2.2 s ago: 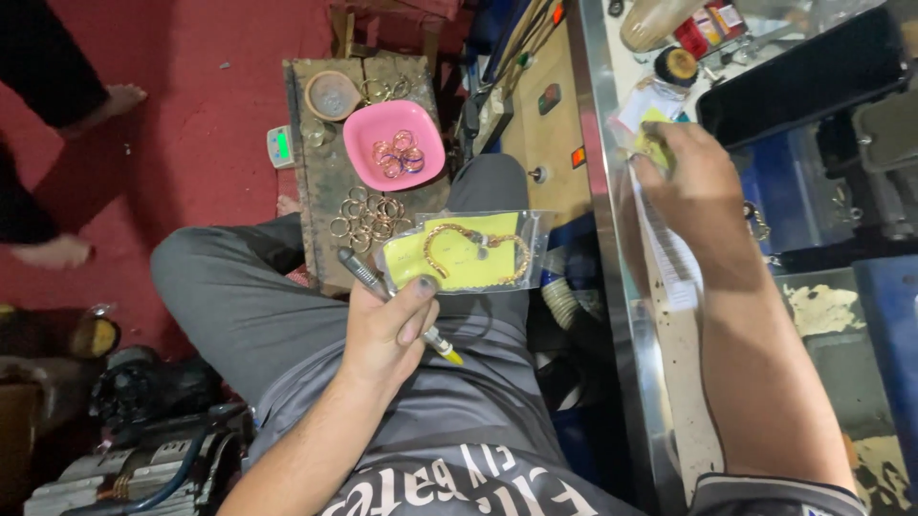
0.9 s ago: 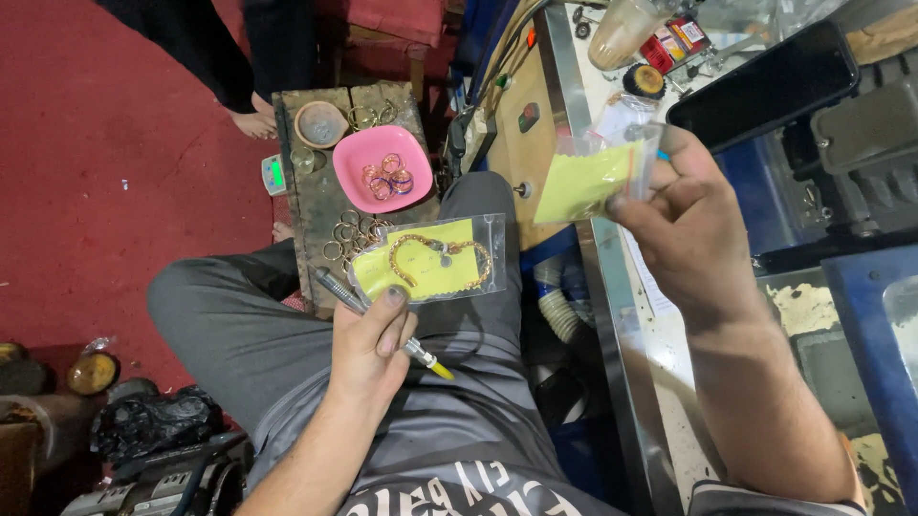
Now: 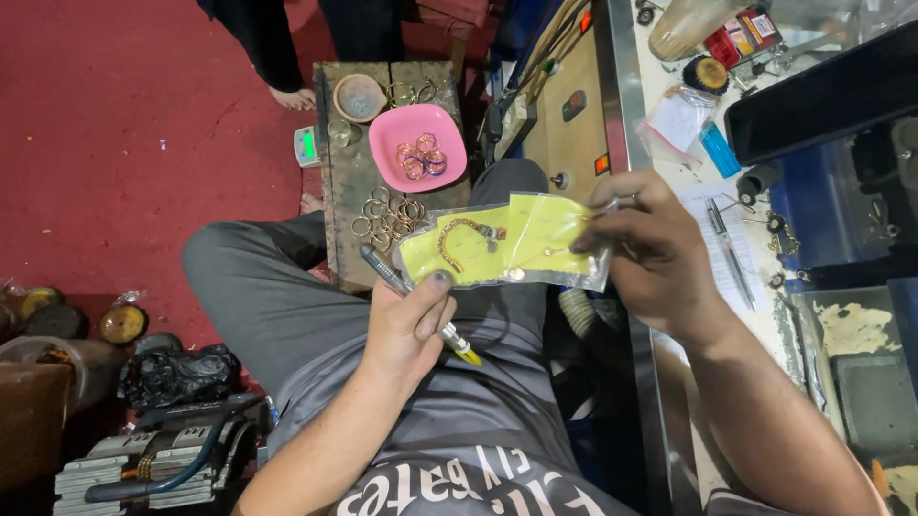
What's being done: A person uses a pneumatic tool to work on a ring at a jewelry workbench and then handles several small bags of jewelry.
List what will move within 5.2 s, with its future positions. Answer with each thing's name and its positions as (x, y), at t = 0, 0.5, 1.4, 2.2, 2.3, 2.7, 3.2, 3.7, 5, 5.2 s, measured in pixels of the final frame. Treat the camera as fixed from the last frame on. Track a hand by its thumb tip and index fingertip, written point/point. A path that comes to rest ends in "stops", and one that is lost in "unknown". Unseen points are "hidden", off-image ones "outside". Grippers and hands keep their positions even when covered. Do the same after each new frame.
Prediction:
silver pneumatic pen tool with yellow hose: (413, 297) (416, 297) (419, 296) (426, 301) (428, 301) (428, 300) (435, 299) (436, 301) (417, 296) (416, 294)
clear bags with yellow notes and thick gold bracelet: (466, 248) (459, 248) (456, 251) (451, 255) (452, 256) (455, 257) (460, 258) (463, 267) (440, 263) (436, 260)
clear bag with yellow note and thin gold chain: (556, 239) (531, 232) (530, 231) (516, 239) (515, 244) (529, 248) (541, 236) (523, 240) (486, 230) (485, 230)
zip bag with white note and gold jewelry: (678, 120) (678, 120) (678, 120) (678, 120) (678, 120) (678, 120) (678, 120) (678, 120) (737, 114) (776, 89)
left hand: (449, 277)/(443, 250) (450, 276)/(439, 261) (453, 274)/(443, 255) (461, 276)/(454, 250) (465, 281)/(460, 254) (466, 275)/(458, 253) (482, 281)/(463, 269) (487, 285)/(460, 271) (459, 273)/(440, 270) (456, 274)/(445, 263)
right hand: (617, 242)/(579, 243) (576, 241)/(564, 216) (568, 239)/(582, 197) (536, 255)/(561, 196) (529, 258)/(559, 191) (547, 255)/(571, 172) (554, 241)/(588, 177) (550, 245)/(583, 198) (765, 109)/(761, 96) (793, 93)/(825, 91)

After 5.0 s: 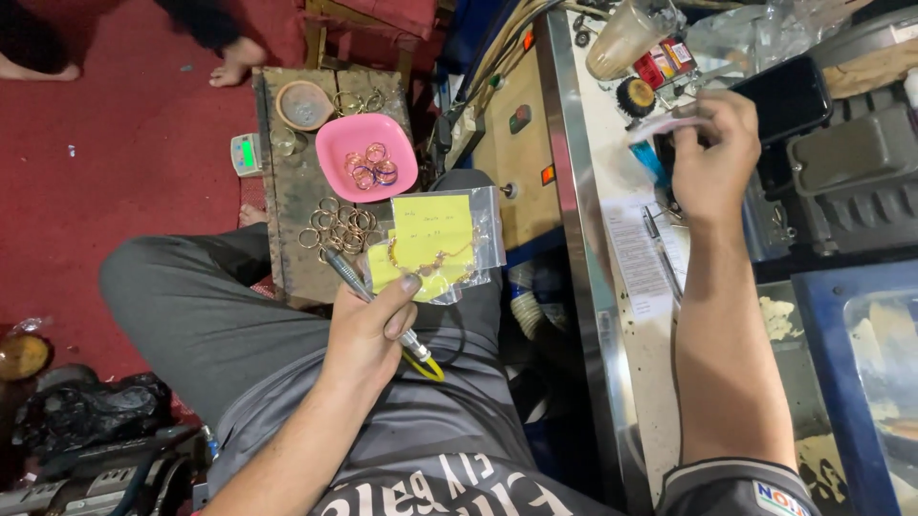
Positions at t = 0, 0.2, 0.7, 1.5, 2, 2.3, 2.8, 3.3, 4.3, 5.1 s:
silver pneumatic pen tool with yellow hose: (374, 304) (374, 302) (375, 309) (377, 313) (377, 319) (379, 319) (381, 307) (373, 299) (399, 300) (387, 301)
clear bags with yellow notes and thick gold bracelet: (397, 269) (393, 267) (392, 274) (394, 280) (391, 288) (393, 288) (404, 269) (442, 243) (476, 257) (437, 257)
clear bag with yellow note and thin gold chain: (443, 235) (442, 235) (439, 235) (417, 237) (417, 245) (420, 246) (444, 230) (496, 216) (522, 206) (484, 189)
zip bag with white note and gold jewelry: (666, 128) (697, 105) (567, 205) (453, 250) (439, 264) (446, 266) (470, 258) (511, 232) (556, 216) (509, 216)
left hand: (417, 280)/(398, 277) (415, 280)/(402, 269) (415, 283)/(396, 280) (425, 290)/(399, 288) (423, 304)/(401, 292) (428, 306)/(399, 291) (434, 292)/(398, 283) (424, 284)/(388, 257) (446, 323)/(428, 254) (449, 293)/(418, 258)
right hand: (687, 124)/(684, 112) (710, 110)/(735, 108) (598, 208)/(592, 179) (489, 256)/(481, 209) (461, 275)/(467, 182) (430, 288)/(407, 250) (453, 273)/(446, 246) (471, 253)/(474, 210) (521, 230)/(517, 206) (484, 228)/(470, 201)

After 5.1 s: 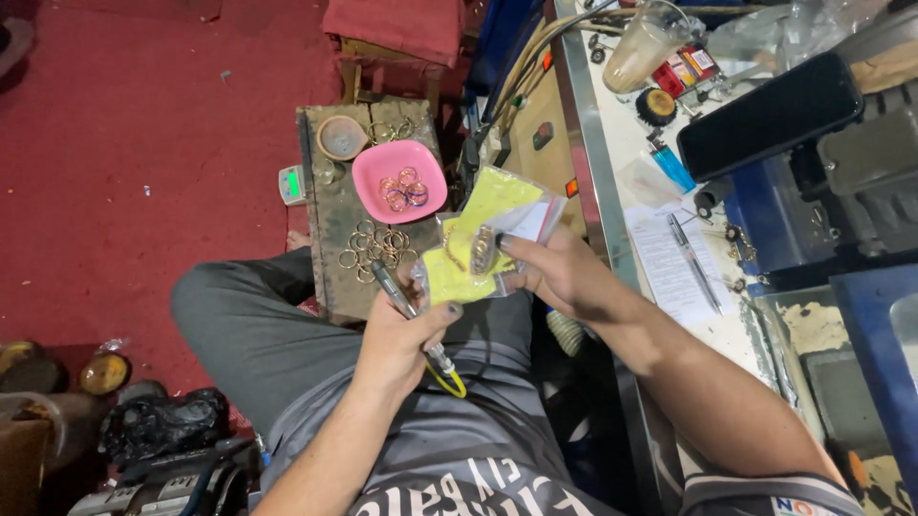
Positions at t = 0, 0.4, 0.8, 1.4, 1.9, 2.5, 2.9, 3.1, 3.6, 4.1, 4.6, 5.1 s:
silver pneumatic pen tool with yellow hose: (410, 314) (331, 313) (224, 342) (262, 345) (353, 324) (336, 331) (331, 334) (331, 332) (330, 333) (339, 329) (333, 318) (233, 321)
clear bags with yellow notes and thick gold bracelet: (456, 271) (464, 243) (419, 224) (431, 264) (401, 304) (378, 315) (371, 315) (371, 315) (369, 314) (384, 315) (379, 289) (431, 94)
clear bag with yellow note and thin gold chain: (498, 205) (503, 186) (444, 176) (449, 237) (390, 276) (362, 295) (356, 295) (356, 294) (353, 293) (378, 289) (371, 266) (451, 43)
zip bag with white note and gold jewelry: (516, 229) (512, 212) (449, 203) (470, 254) (426, 296) (406, 310) (404, 312) (404, 310) (401, 309) (415, 306) (409, 274) (463, 73)
empty clear zip bag with red strip: (644, 181) (644, 181) (644, 181) (644, 181) (644, 181) (646, 183) (662, 167) (664, 164) (682, 144) (664, 181) stops
left hand: (468, 304)/(438, 273) (348, 283)/(335, 268) (206, 302)/(223, 309) (276, 333)/(262, 305) (404, 318)/(385, 273) (384, 320)/(374, 287) (377, 321)/(369, 292) (378, 320)/(370, 293) (377, 321)/(366, 287) (392, 313)/(378, 280) (392, 294)/(370, 266) (260, 286)/(247, 272)
right hand: (499, 241)/(486, 217) (499, 223)/(501, 193) (457, 211)/(449, 180) (484, 261)/(465, 224) (440, 294)/(429, 252) (669, 205)/(652, 178) (672, 180)/(682, 176) (681, 170)/(685, 167) (715, 127)/(682, 141) (563, 217)/(549, 172) (404, 293)/(412, 281) (439, 73)/(469, 69)

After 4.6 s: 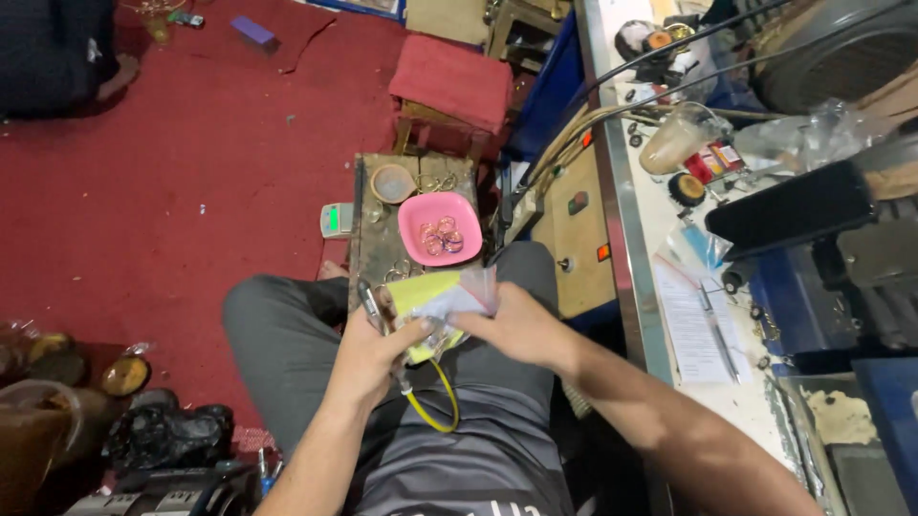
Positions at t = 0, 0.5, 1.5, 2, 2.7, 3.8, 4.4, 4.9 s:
silver pneumatic pen tool with yellow hose: (384, 335) (292, 327) (265, 330) (281, 316) (296, 304) (305, 325) (341, 350) (249, 349)
clear bags with yellow notes and thick gold bracelet: (426, 315) (484, 155) (357, 248) (373, 253) (444, 161) outside hidden hidden
clear bag with yellow note and thin gold chain: (422, 294) (507, 115) (355, 240) (372, 235) (450, 141) outside hidden hidden
zip bag with white note and gold jewelry: (455, 305) (515, 141) (367, 246) (382, 246) (457, 154) outside hidden hidden
left hand: (440, 320)/(423, 293) (321, 300)/(310, 286) (280, 303)/(281, 301) (296, 291)/(297, 291) (312, 282)/(309, 289) (327, 305)/(316, 315) (371, 321)/(356, 332) (204, 312)/(245, 313)
right hand: (449, 322)/(455, 313) (498, 138)/(521, 138) (375, 261)/(377, 251) (387, 260)/(396, 256) (460, 167)/(460, 161) (436, 108)/(419, 110) (338, 379)/(320, 355) (321, 442)/(294, 446)

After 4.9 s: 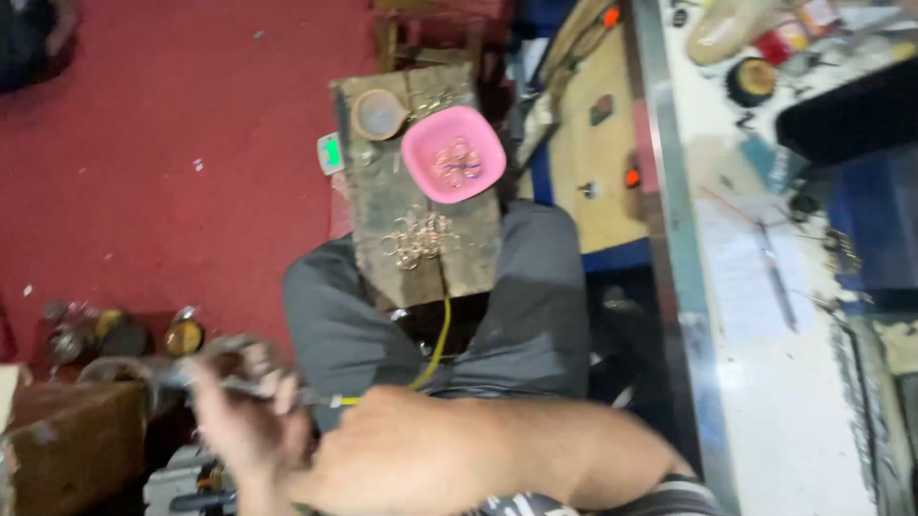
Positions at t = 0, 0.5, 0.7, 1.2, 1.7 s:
silver pneumatic pen tool with yellow hose: (251, 386) (323, 412) (330, 382) (347, 379) (380, 386)
left hand: (193, 361)/(238, 348) (289, 409)/(348, 353) (319, 338)/(377, 343) (452, 338)/(454, 303) (433, 313)/(441, 306)
right hand: (332, 491)/(308, 490) (370, 419)/(367, 389) (365, 405)/(361, 382) (381, 413)/(355, 400) (390, 416)/(386, 396)

